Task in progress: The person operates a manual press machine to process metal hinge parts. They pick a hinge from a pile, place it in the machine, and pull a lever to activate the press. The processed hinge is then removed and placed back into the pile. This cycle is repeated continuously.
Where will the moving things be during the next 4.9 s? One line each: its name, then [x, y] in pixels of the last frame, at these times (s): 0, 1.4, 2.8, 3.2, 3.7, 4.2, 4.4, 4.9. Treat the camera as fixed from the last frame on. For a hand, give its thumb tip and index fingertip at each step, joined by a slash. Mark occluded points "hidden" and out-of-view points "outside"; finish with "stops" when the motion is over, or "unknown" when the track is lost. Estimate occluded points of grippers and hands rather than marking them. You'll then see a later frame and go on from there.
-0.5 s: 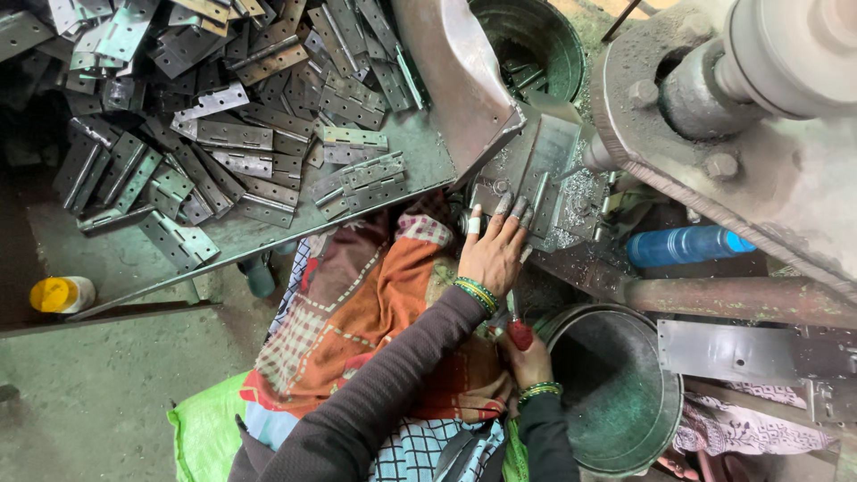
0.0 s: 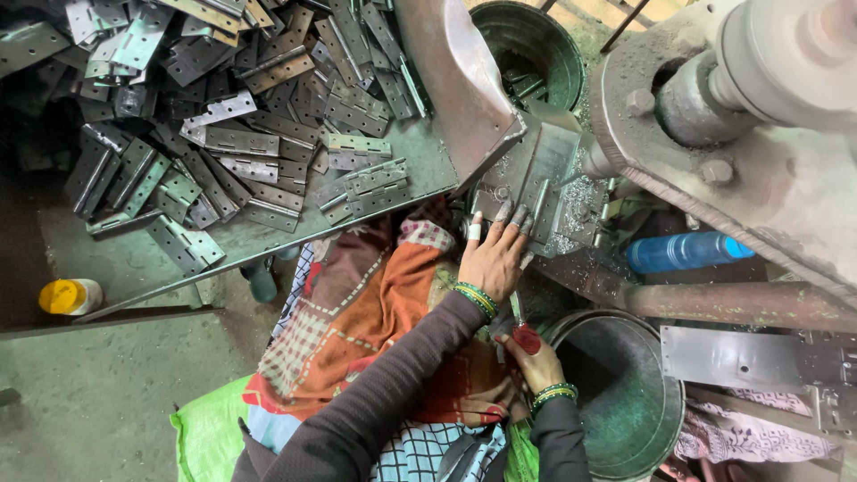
steel hinge: [532, 209] [539, 193] [541, 179] [543, 176] [544, 175] [548, 163] stops
left hand: [517, 266]/[522, 231] [532, 249]/[532, 216] [534, 228]/[533, 200] [532, 229]/[534, 199] [534, 218]/[534, 190] [534, 203]/[540, 181] [537, 204]/[539, 183] [553, 206]/[541, 175]
right hand: [507, 342]/[514, 353] [513, 336]/[514, 346] [504, 337]/[520, 335] [519, 337]/[528, 352] [513, 334]/[518, 353] [513, 337]/[519, 345] [522, 339]/[533, 347] [511, 337]/[517, 352]

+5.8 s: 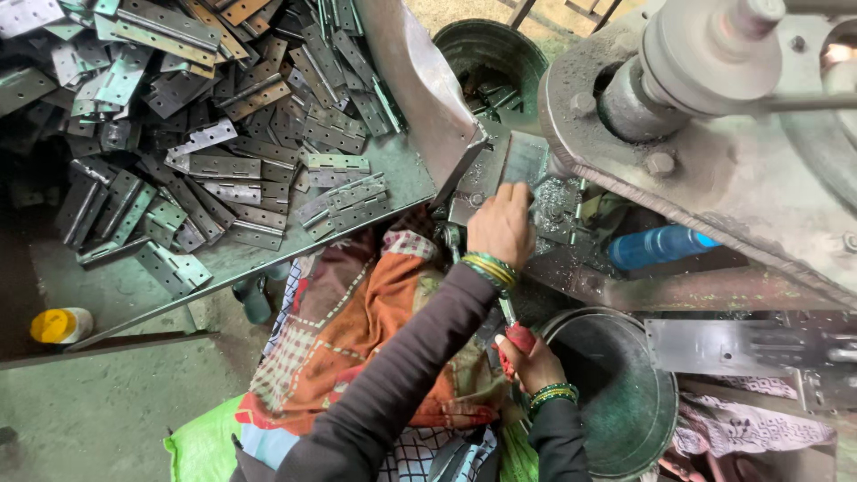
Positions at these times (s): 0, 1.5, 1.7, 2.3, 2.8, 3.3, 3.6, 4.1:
steel hinge: [517, 195] [506, 205] [506, 205] [510, 194] [511, 177] stops
left hand: [535, 226]/[526, 200] [501, 234]/[503, 212] [497, 241]/[501, 218] [503, 230]/[506, 207] [509, 212]/[509, 191] [509, 222]/[510, 201] stops
right hand: [499, 340]/[501, 352] [487, 343]/[508, 337] [494, 340]/[506, 339] [493, 341]/[505, 337] [493, 339]/[507, 335] [494, 337]/[507, 335] [496, 338]/[503, 354] [493, 339]/[506, 333]

